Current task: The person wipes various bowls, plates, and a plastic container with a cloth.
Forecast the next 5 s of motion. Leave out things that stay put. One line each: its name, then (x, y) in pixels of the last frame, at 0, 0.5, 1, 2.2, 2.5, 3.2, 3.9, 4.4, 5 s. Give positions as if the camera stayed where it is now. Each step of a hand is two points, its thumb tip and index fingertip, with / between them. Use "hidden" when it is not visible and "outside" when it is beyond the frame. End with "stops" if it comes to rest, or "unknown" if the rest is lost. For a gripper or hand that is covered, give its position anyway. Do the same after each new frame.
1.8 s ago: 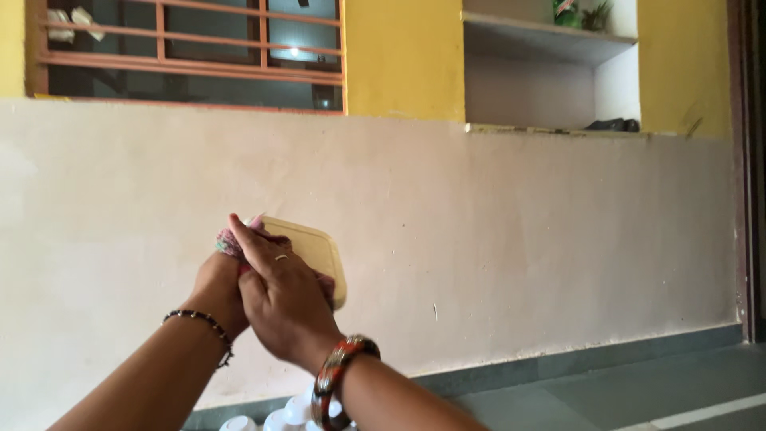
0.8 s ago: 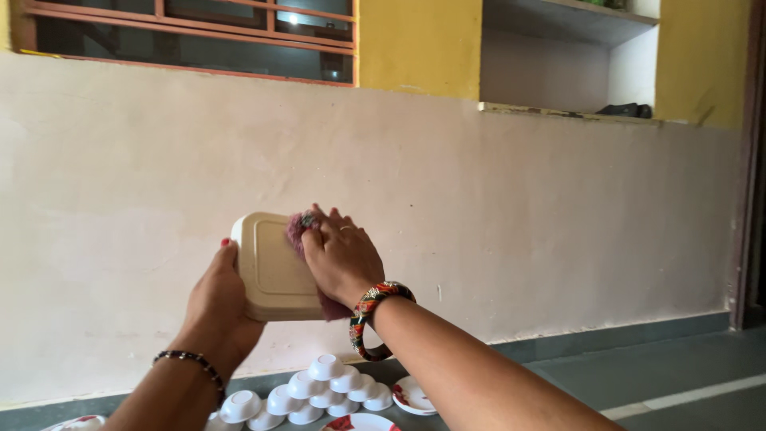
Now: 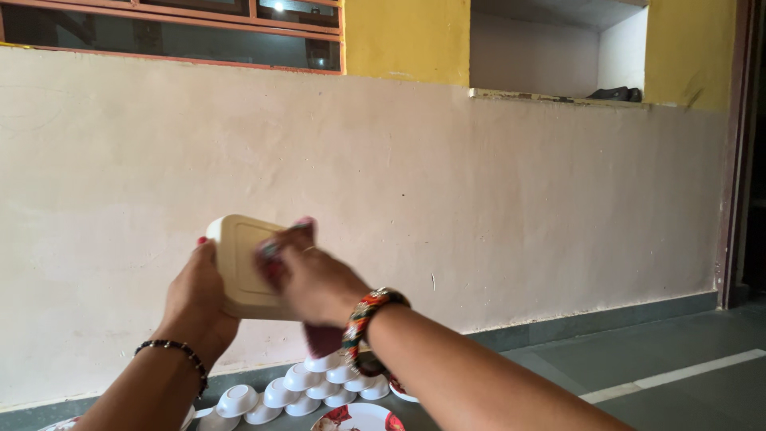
cream square plate: (263, 269) (278, 275) (262, 270) (272, 286) (267, 277) (309, 304) (326, 299) (242, 237) (268, 264)
pink star-patterned cloth: (291, 275) (308, 273) (275, 255) (246, 235) (295, 274) (325, 246) (356, 218) (234, 240) (326, 250)
left hand: (205, 240)/(229, 243) (220, 245)/(242, 250) (200, 244)/(228, 243) (213, 240)/(251, 240) (204, 238)/(233, 243) (274, 226)/(304, 269) (289, 211)/(329, 243) (149, 234)/(195, 223) (189, 224)/(226, 234)
right hand: (280, 276)/(271, 252) (298, 250)/(297, 229) (271, 242)/(267, 206) (238, 236)/(236, 200) (285, 258)/(296, 218) (326, 203)/(326, 242) (361, 205)/(354, 225) (203, 274)/(185, 241) (310, 194)/(308, 209)

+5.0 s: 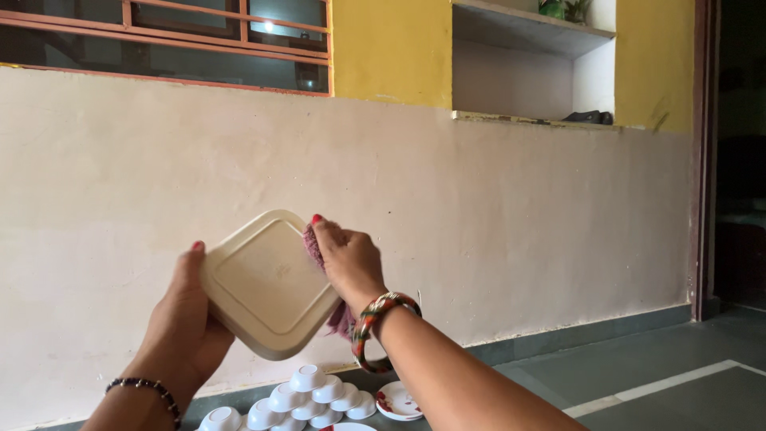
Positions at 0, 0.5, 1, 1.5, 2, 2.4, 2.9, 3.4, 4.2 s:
cream square plate: (270, 283) (239, 287) (277, 278) (265, 262) (278, 261) (272, 266) (286, 269) (267, 274) (259, 277)
pink star-patterned cloth: (326, 269) (269, 289) (268, 270) (253, 284) (266, 303) (266, 288) (249, 288) (260, 301) (263, 315)
left hand: (196, 245)/(229, 254) (221, 273)/(255, 279) (221, 245)/(266, 248) (189, 254)/(237, 252) (211, 240)/(248, 245) (212, 247)/(255, 247) (223, 242)/(251, 242) (209, 252)/(252, 249) (206, 253)/(249, 260)
right hand: (312, 216)/(309, 229) (249, 283)/(273, 270) (258, 280)/(254, 237) (286, 296)/(244, 291) (259, 292)/(232, 278) (287, 281)/(266, 257) (253, 305)/(240, 280) (276, 298)/(258, 285) (289, 302)/(267, 275)

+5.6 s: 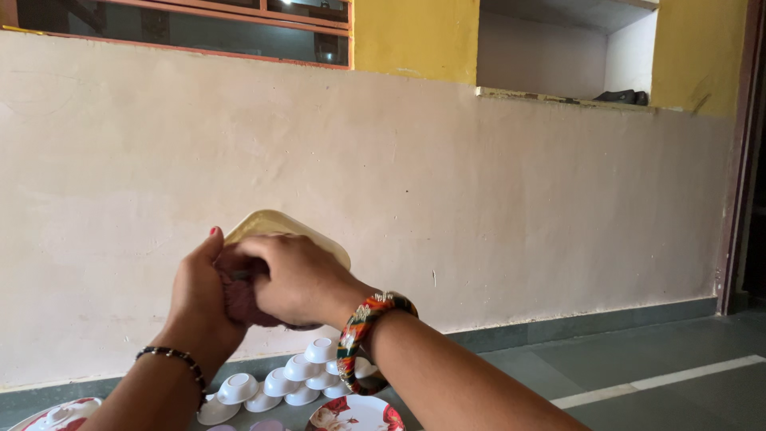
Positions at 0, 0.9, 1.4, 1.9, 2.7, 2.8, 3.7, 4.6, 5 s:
cream square plate: (280, 256) (245, 313) (279, 337) outside outside outside outside stops
cream square plate: hidden hidden outside outside outside outside outside (350, 417) (358, 420)
pink star-patterned cloth: (245, 293) (270, 320) (273, 366) outside outside outside outside (356, 417) (360, 417)
left hand: (216, 235)/(257, 242) (183, 293)/(215, 286) (233, 331)/(262, 323) outside outside outside outside (313, 417)/(346, 396) (313, 417)/(355, 403)
right hand: (254, 286)/(248, 268) (284, 320)/(296, 296) (297, 370)/(284, 350) outside outside outside outside outside/(364, 413) outside/(360, 413)

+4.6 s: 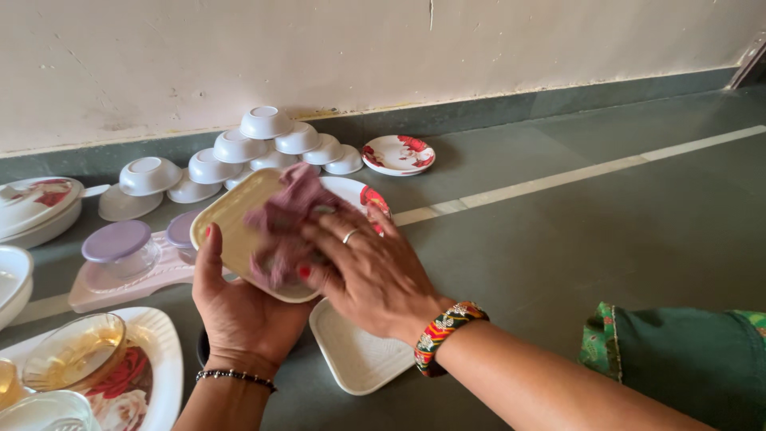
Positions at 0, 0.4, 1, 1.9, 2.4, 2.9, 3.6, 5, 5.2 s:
cream square plate: (263, 235) (286, 238) (323, 245) (313, 240) (274, 236) (208, 304) (277, 377) (283, 316) (281, 340)
pink star-patterned cloth: (291, 227) (299, 227) (299, 234) (319, 258) (317, 207) (398, 284) (302, 282) (275, 326) (279, 312)
left hand: (209, 229)/(274, 197) (212, 229)/(293, 206) (245, 226)/(308, 211) (236, 226)/(308, 207) (196, 228)/(261, 201) (80, 257)/(209, 213) (203, 307)/(278, 274) (235, 309)/(290, 286) (225, 290)/(291, 262)
right hand: (300, 266)/(306, 222) (333, 255)/(300, 222) (310, 273)/(283, 253) (347, 221)/(338, 208) (339, 160)/(344, 152) (422, 217)/(379, 203) (296, 222)/(276, 187) (324, 211)/(326, 223) (343, 209)/(362, 179)

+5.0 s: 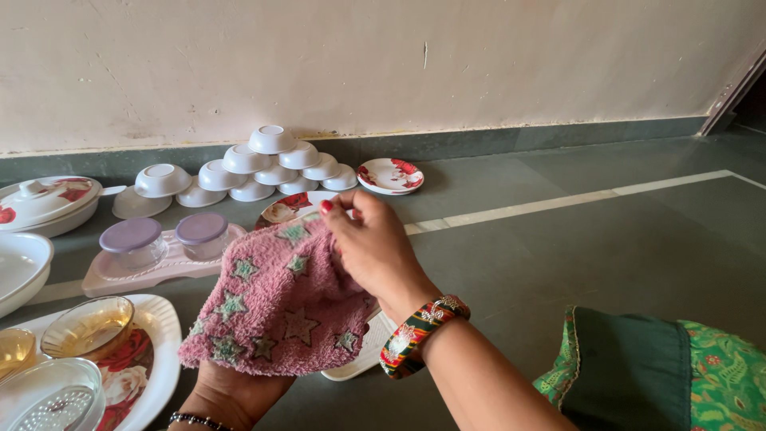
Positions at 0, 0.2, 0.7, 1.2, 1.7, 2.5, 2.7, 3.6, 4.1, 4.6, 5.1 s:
cream square plate: (293, 281) (295, 289) (281, 275) (271, 254) (297, 287) (298, 259) (270, 276) (284, 316) (286, 240) (291, 253) (260, 262)
pink star-patterned cloth: (281, 299) (286, 286) (278, 273) (275, 282) (281, 234) (278, 244) (246, 245) (265, 243) (243, 256) (252, 271) (276, 272)
left hand: (248, 286)/(293, 272) (245, 266)/(297, 249) (218, 261)/(275, 238) (166, 251)/(270, 241) (210, 256)/(305, 245) (218, 252)/(284, 240) (234, 258)/(280, 249) (264, 255)/(265, 278) (203, 260)/(249, 239) (191, 260)/(237, 240) (201, 245)/(272, 235)
right hand: (326, 210)/(327, 220) (342, 209)/(358, 187) (327, 276)/(325, 253) (303, 299)/(292, 295) (279, 264)/(283, 230) (234, 286)/(245, 242) (257, 281)/(253, 237) (300, 258)/(267, 213) (205, 311)/(186, 256) (224, 312)/(220, 248) (281, 276)/(288, 220)

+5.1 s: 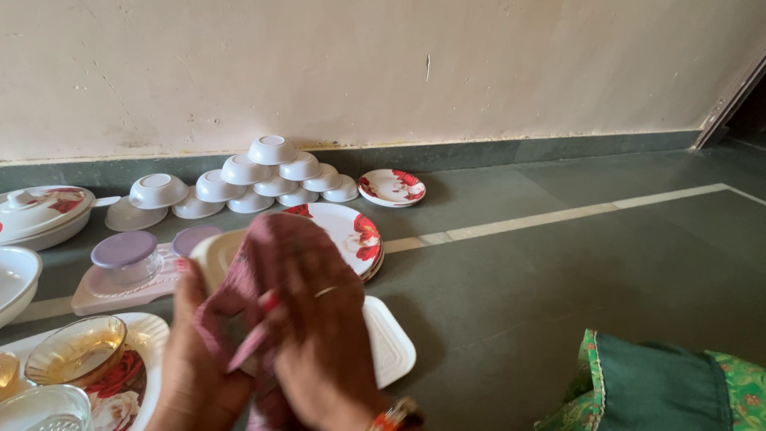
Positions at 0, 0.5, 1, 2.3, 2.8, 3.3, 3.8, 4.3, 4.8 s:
cream square plate: (251, 281) (295, 321) (290, 327) (252, 275) (291, 318) (271, 282) (268, 295) (261, 285) (253, 278)
pink star-patterned cloth: (269, 293) (320, 310) (321, 317) (304, 315) (342, 298) (252, 291) (297, 300) (259, 267) (264, 281)
left hand: (188, 265)/(263, 253) (249, 263)/(290, 261) (243, 268)/(276, 272) (184, 262)/(244, 232) (271, 285)/(300, 273) (205, 275)/(245, 255) (221, 262)/(275, 250) (226, 263)/(277, 243) (191, 257)/(271, 255)
right hand: (274, 298)/(282, 239) (325, 225)/(326, 229) (350, 226)/(339, 254) (331, 231)/(298, 249) (362, 242)/(340, 263) (240, 319)/(252, 258) (312, 256)/(333, 220) (255, 262)/(256, 227) (260, 291)/(296, 274)

